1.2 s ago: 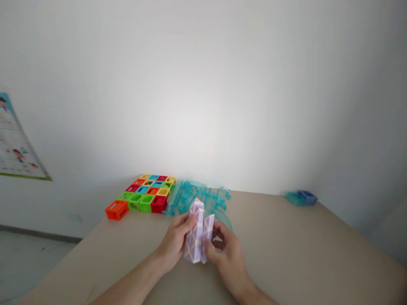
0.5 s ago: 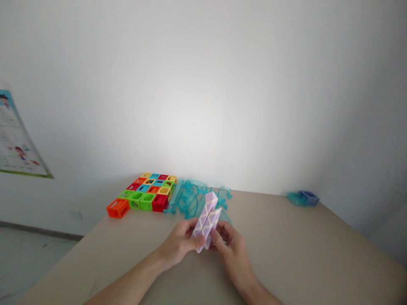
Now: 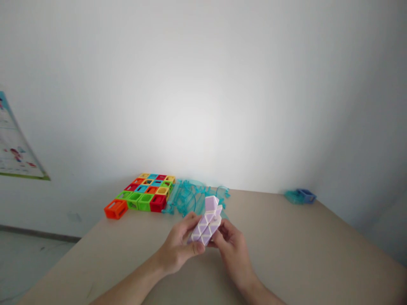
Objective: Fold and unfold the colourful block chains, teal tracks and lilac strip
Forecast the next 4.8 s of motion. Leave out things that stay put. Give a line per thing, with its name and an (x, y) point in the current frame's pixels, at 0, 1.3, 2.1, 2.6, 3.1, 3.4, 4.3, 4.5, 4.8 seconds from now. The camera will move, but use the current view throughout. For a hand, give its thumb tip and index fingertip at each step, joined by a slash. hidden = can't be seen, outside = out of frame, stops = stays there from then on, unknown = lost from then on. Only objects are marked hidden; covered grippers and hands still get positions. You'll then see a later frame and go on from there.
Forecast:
lilac and white snake puzzle strip: (207, 222) (194, 221) (202, 215) (195, 216) (197, 225) (194, 222) (188, 224) (188, 226) (193, 235)
left hand: (205, 247)/(211, 226) (202, 229)/(199, 231) (209, 228)/(210, 223) (203, 232)/(206, 224) (200, 225)/(202, 229) (196, 228)/(199, 221) (177, 205)/(187, 206) (169, 198)/(179, 205) (184, 205)/(189, 220)
right hand: (210, 226)/(208, 229) (212, 228)/(208, 235) (216, 229)/(214, 224) (207, 251)/(209, 238) (208, 265)/(195, 249) (212, 235)/(189, 265) (207, 249)/(198, 265) (207, 244)/(195, 260) (205, 241)/(198, 265)

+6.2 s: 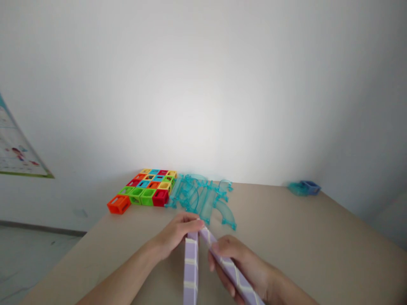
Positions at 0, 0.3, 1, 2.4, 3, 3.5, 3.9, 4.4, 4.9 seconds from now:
lilac and white snake puzzle strip: (209, 242) (210, 239) (206, 239) (208, 236) (207, 249) (209, 232) (206, 239) (207, 259) (205, 258)
left hand: (205, 222)/(197, 235) (203, 217)/(202, 233) (206, 220)/(198, 243) (196, 206)/(193, 227) (209, 228)/(207, 233) (205, 221)/(202, 218) (187, 197)/(189, 203) (205, 214)/(202, 231) (201, 220)/(194, 241)
right hand: (213, 241)/(212, 270) (212, 237)/(212, 263) (205, 242)/(222, 261) (216, 236)/(198, 254) (213, 240)/(200, 270) (217, 231)/(206, 258) (211, 238)/(203, 269) (196, 257)/(207, 288) (197, 275)/(208, 295)

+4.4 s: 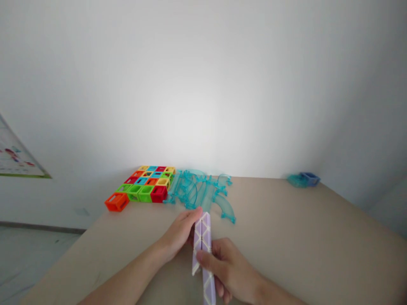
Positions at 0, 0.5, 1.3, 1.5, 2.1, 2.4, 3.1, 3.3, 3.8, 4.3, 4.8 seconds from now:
lilac and white snake puzzle strip: (206, 252) (204, 252) (209, 264) (208, 267) (220, 263) (217, 263) (232, 252) (237, 248) (247, 251) (251, 255) (251, 254)
left hand: (204, 209)/(201, 226) (200, 214)/(194, 236) (208, 216)/(199, 234) (210, 220)/(202, 241) (209, 222)/(204, 243) (208, 222)/(202, 243) (209, 232)/(206, 227) (209, 236)/(207, 229) (208, 233)/(214, 227) (212, 241)/(215, 228) (207, 233)/(215, 228)
right hand: (195, 252)/(207, 281) (197, 269)/(208, 288) (208, 229)/(205, 256) (207, 228)/(202, 253) (211, 224)/(200, 250) (208, 226)/(200, 255) (210, 221)/(212, 241) (212, 222)/(214, 242) (217, 223)/(228, 250) (224, 226)/(220, 252) (222, 222)/(221, 248)

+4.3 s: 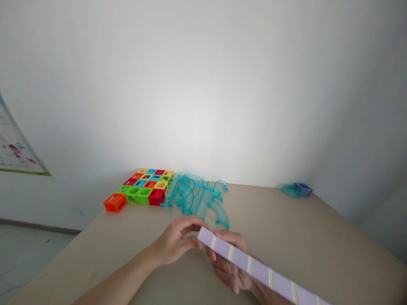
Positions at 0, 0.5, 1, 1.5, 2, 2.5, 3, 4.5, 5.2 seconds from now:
lilac and white snake puzzle strip: (240, 259) (240, 258) (239, 253) (236, 256) (236, 254) (233, 254) (229, 254) (256, 226) (251, 197)
left hand: (204, 244)/(208, 232) (199, 236)/(208, 233) (199, 228)/(208, 232) (199, 221)/(204, 236) (203, 229)/(205, 226) (198, 233)/(201, 231) (192, 220)/(198, 217) (201, 261)/(208, 256) (201, 254)/(205, 255)
right hand: (217, 230)/(211, 256) (215, 227)/(213, 252) (215, 224)/(214, 248) (212, 222)/(211, 245) (214, 224)/(211, 245) (214, 229)/(216, 253) (208, 227)/(205, 248) (250, 199)/(251, 199) (246, 198)/(242, 194)

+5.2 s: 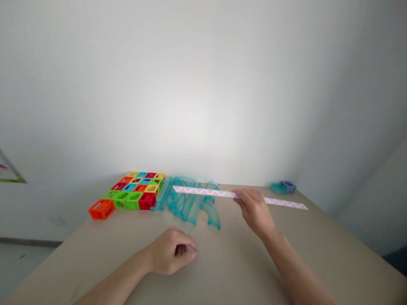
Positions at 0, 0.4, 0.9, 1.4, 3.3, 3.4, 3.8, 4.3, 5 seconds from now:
lilac and white snake puzzle strip: (240, 197) (247, 191) (227, 184) stops
slab of colourful cube blocks: (134, 191) (134, 191) (134, 191) (134, 191) hidden (172, 276) (189, 279) stops
red cube block: (151, 175) (151, 175) (151, 175) (151, 175) hidden (134, 280) (154, 270) stops
red cube block: (147, 201) (147, 201) (147, 201) (147, 201) hidden (194, 231) (209, 234) stops
left hand: (193, 257)/(197, 258) (194, 256)/(198, 257) (195, 254)/(199, 257) (156, 198)/(160, 202) unknown
right hand: (236, 198)/(232, 194) (246, 192)/(243, 188) (224, 186)/(222, 183) (230, 189)/(231, 189) (226, 202)/(222, 202) (226, 202)/(223, 203) (225, 205)/(221, 207) (203, 223)/(196, 224) (183, 250)/(180, 251)

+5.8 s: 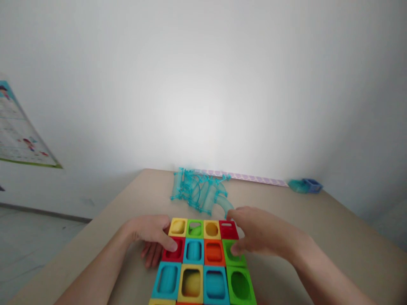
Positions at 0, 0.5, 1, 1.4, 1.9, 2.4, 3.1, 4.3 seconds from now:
red cube block: (174, 250) (170, 250) (175, 249) (167, 247) (186, 206) (204, 227) (208, 227) (199, 222)
red cube block: (228, 230) (228, 230) (228, 230) (228, 230) (232, 232) (234, 233) (235, 232) (202, 206)
left hand: (177, 251)/(166, 262) (169, 251)/(171, 263) (175, 251)/(159, 261) (160, 258)/(163, 263) (180, 209)/(182, 204) (196, 233)/(200, 221) (200, 235)/(197, 227) (200, 235)/(202, 221)
right hand: (236, 251)/(233, 232) (237, 278)/(226, 239) (217, 299)/(181, 228) (215, 295)/(182, 231) (220, 267)/(200, 220) (236, 258)/(239, 239) (233, 252)/(238, 238) (205, 230)/(216, 230)

